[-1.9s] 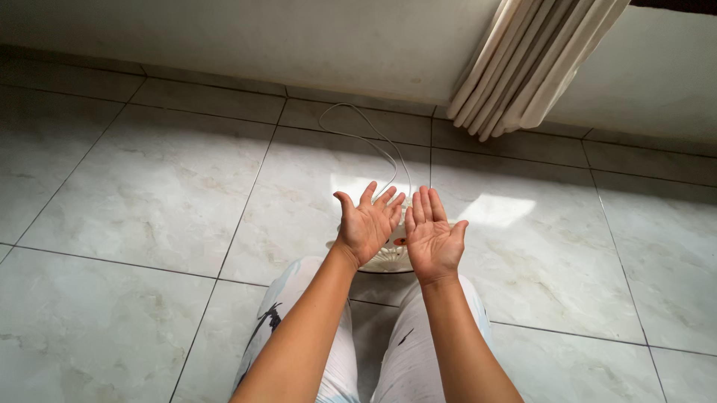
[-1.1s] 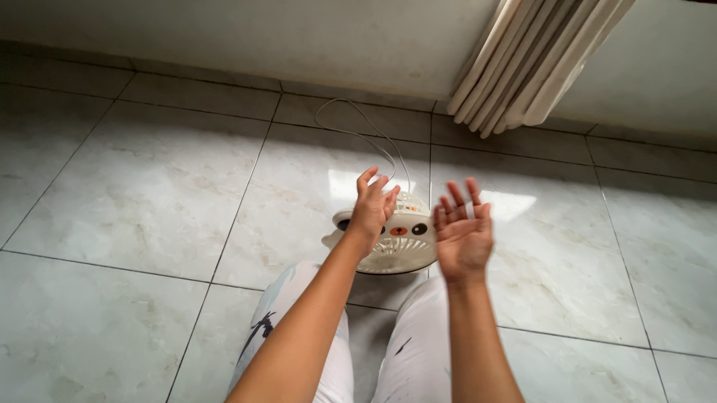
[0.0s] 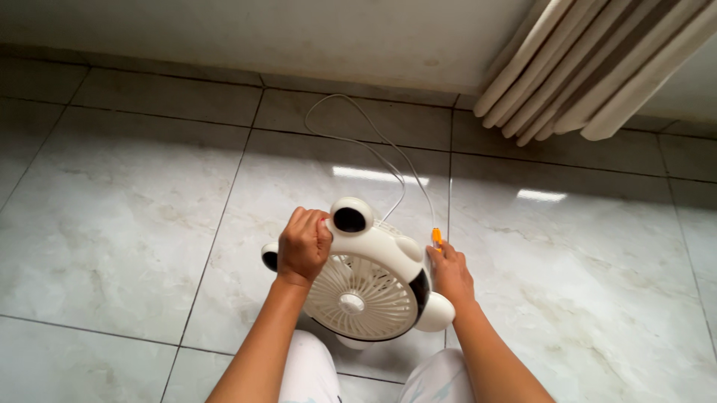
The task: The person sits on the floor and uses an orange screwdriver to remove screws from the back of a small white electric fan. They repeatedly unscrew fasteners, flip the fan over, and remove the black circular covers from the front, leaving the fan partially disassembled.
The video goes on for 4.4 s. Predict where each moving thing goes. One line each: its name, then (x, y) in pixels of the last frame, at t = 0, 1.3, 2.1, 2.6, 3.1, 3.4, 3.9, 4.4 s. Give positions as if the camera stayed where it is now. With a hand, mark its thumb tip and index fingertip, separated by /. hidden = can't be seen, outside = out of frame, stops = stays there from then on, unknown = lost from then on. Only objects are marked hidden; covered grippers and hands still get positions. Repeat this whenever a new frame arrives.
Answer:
small white panda fan: (356, 280) (389, 351) (400, 347) (404, 287) (394, 310) (376, 285) (377, 277) (341, 257)
orange screwdriver: (437, 236) (489, 280) (447, 305) (455, 289) (464, 271) (451, 301) (439, 330) (427, 336)
black round ear cover: (270, 260) (341, 335) (379, 310) hidden hidden hidden hidden hidden
left hand: (321, 221)/(327, 222) (349, 338)/(335, 314) (375, 326)/(365, 294) (412, 377)/(407, 328) (327, 271)/(305, 260) (298, 274)/(308, 268) (388, 330)/(360, 255) (345, 286)/(352, 238)
right hand: (436, 271)/(429, 251) (462, 277)/(465, 266) (437, 316)/(447, 279) (395, 305)/(449, 271) (414, 303)/(422, 270) (443, 272)/(447, 264) (444, 290)/(440, 292) (440, 299)/(444, 287)

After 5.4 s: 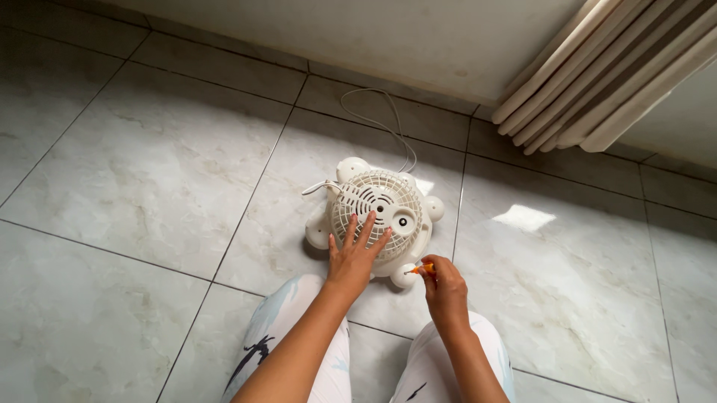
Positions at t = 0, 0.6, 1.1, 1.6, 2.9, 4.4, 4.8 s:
left hand: (361, 264)/(391, 230) (367, 258)/(395, 230) (370, 258)/(397, 230) (370, 257)/(397, 230) (407, 267)/(410, 278) (410, 269)/(412, 263) (418, 273)/(410, 264)
right hand: (420, 268)/(425, 260) (423, 269)/(427, 261) (420, 268)/(424, 259) (418, 267)/(426, 264) (388, 252)/(405, 232) (427, 277)/(409, 263) (417, 264)/(425, 265)

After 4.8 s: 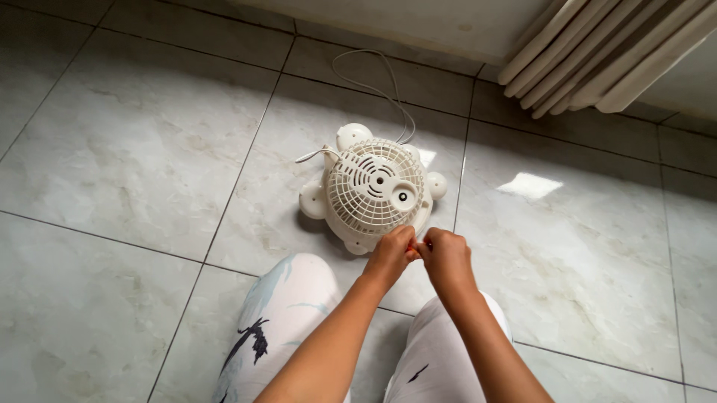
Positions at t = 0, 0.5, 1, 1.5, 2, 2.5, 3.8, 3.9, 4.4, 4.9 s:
left hand: (419, 253)/(410, 245) (415, 246)/(417, 241) (414, 251)/(410, 237) (414, 247)/(413, 240) (409, 247)/(416, 243) (411, 248)/(409, 239) (387, 275)/(394, 252) (389, 277)/(400, 255) (386, 292)/(401, 255) (382, 296)/(402, 253)
right hand: (417, 245)/(426, 246) (429, 252)/(414, 248) (414, 243)/(418, 241) (426, 239)/(418, 227) (421, 243)/(413, 241) (411, 236)/(423, 245) (418, 234)/(416, 231) (419, 238)/(417, 234) (421, 239)/(418, 235) (420, 244)/(406, 239)

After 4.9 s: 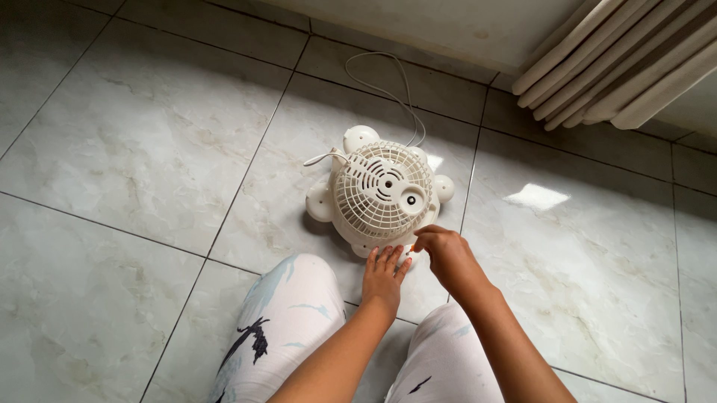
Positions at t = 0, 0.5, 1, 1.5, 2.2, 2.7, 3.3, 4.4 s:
orange screwdriver: (416, 247) (421, 253) (417, 250) (445, 239) (439, 241) (456, 245) (428, 246) (430, 244)
left hand: (386, 299)/(408, 257) (384, 301)/(408, 259) (382, 299)/(407, 257) (387, 292)/(408, 256) (410, 262)/(422, 230) (377, 254)/(374, 244) (400, 266)/(399, 267) (334, 243)/(341, 247)
right hand: (429, 249)/(415, 243) (427, 241)/(438, 247) (422, 252)/(419, 237) (464, 245)/(453, 236) (445, 247)/(444, 241) (464, 249)/(463, 243) (438, 255)/(437, 245) (436, 249)/(440, 244)

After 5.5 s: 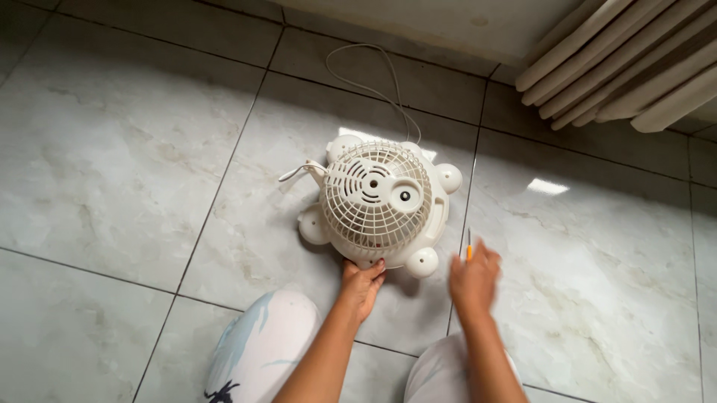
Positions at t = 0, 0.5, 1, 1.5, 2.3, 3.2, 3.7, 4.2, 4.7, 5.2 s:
small white panda fan: (380, 201) (395, 177) (395, 189) (395, 199) (400, 203) (403, 201) (396, 197) (398, 199) (403, 200) (398, 194)
orange screwdriver: (469, 253) (482, 262) stops
black round ear cover: hidden hidden (381, 255) (380, 271) hidden (390, 280) (383, 274) (384, 280) (381, 277) (380, 270)
left hand: (383, 264)/(363, 246) (406, 235)/(372, 222) (428, 251)/(444, 197) (455, 262)/(448, 218) (422, 267)/(426, 223) (345, 240)/(342, 221) (355, 256)/(365, 258) (359, 258)/(379, 263) (361, 256)/(374, 263) (363, 250)/(374, 253)
right hand: (455, 259)/(480, 242) (440, 224)/(445, 215) (384, 236)/(371, 239) (378, 253)/(365, 249) (404, 268)/(380, 257) (420, 271)/(449, 254) (439, 269)/(452, 257) (385, 285)/(397, 269) (376, 286)/(393, 270) (373, 272)/(390, 256)

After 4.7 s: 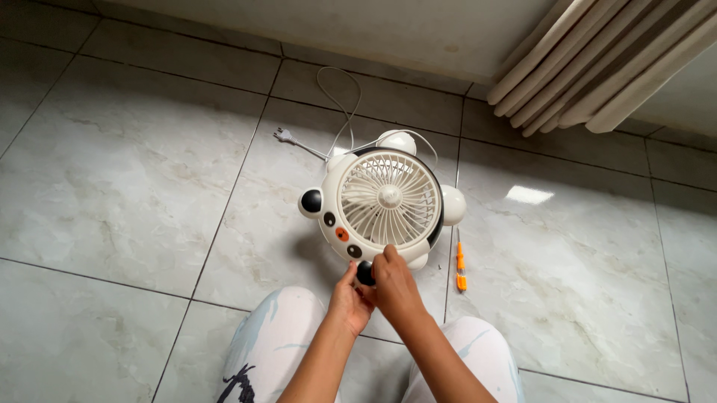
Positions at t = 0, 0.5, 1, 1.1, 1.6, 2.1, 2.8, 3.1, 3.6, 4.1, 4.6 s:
small white panda fan: (383, 206) (380, 202) (374, 190) (374, 190) (374, 190) (374, 190) (374, 190) (374, 190) (362, 181) (358, 157) (332, 181)
orange screwdriver: (460, 263) (460, 263) (460, 263) (460, 263) (460, 263) (460, 263) (457, 258) (468, 230) (454, 179) (390, 143) (306, 223)
black round ear cover: (365, 272) (363, 265) (424, 252) (428, 268) (412, 282) (430, 264) stops
left hand: (352, 261)/(365, 268) (353, 256)/(364, 258) (352, 254)/(373, 264) (395, 256)/(402, 263) (397, 285)/(397, 283) (418, 267)/(416, 268) (409, 271)/(408, 272) (328, 271)/(329, 276) (343, 217)/(335, 192) (327, 190)/(342, 189) (315, 190)/(291, 187)
right hand: (365, 285)/(378, 269) (361, 271)/(375, 255) (428, 258)/(422, 255) (433, 268)/(432, 266) (442, 269)/(447, 267) (442, 261)/(444, 264) (458, 273)/(463, 267) (457, 237)/(458, 235) (424, 183)/(433, 187) (361, 164)/(390, 157) (318, 243)/(325, 221)

